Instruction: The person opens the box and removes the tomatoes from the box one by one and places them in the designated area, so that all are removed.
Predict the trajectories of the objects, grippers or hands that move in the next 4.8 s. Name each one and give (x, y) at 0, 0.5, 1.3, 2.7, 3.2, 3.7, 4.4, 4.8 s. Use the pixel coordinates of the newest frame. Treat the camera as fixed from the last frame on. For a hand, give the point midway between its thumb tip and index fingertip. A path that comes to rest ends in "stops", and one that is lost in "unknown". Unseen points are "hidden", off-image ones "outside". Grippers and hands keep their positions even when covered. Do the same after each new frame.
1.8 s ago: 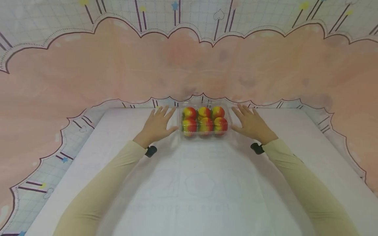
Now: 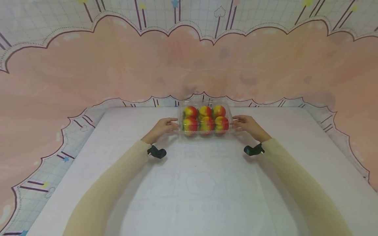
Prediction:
left hand: (172, 122) (172, 124) (173, 131) (173, 132) (175, 135) stops
right hand: (226, 121) (227, 123) (229, 117) (175, 132) (173, 134) stops

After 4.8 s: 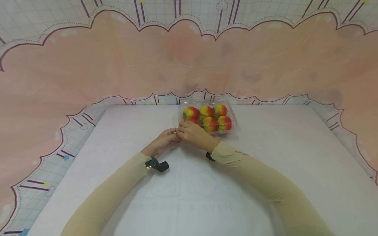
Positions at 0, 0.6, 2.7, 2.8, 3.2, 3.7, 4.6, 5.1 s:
left hand: (175, 135) (176, 136) (173, 138) (174, 137) (174, 135) (174, 130) (182, 125) (205, 126)
right hand: (172, 133) (173, 134) (174, 133) (173, 132) (173, 133) (177, 129) (206, 121) (227, 119)

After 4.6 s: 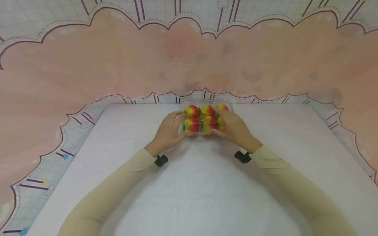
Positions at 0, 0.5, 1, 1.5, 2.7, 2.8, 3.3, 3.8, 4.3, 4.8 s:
left hand: (182, 124) (205, 125) (219, 126) (227, 126) (231, 130) (231, 131) (229, 132) (231, 132) (231, 131) (224, 131)
right hand: (206, 120) (227, 118) (235, 121) (233, 128) (230, 134) stops

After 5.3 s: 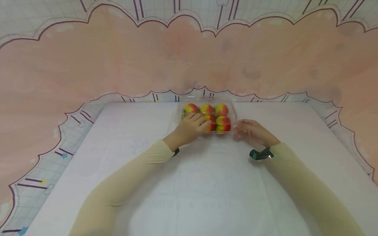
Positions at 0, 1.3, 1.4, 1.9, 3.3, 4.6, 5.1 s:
clear plastic clamshell box: (207, 117) (206, 116) (206, 116) (206, 122) (209, 139) stops
left hand: (203, 123) (171, 96) (171, 95) (170, 100) (172, 115) (172, 124) (177, 128)
right hand: (230, 126) (227, 118) (227, 118) (228, 125) (230, 137) stops

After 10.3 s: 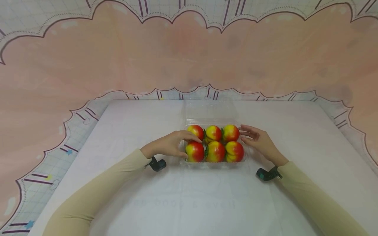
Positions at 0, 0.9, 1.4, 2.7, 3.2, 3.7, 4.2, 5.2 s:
red and yellow tomato: (195, 152) (195, 152) (195, 153) (196, 153) (198, 151) (197, 148) (197, 142) (187, 128)
left hand: (189, 151) (191, 151) (190, 151) (190, 153) (190, 148) (189, 144) (188, 139) (176, 126)

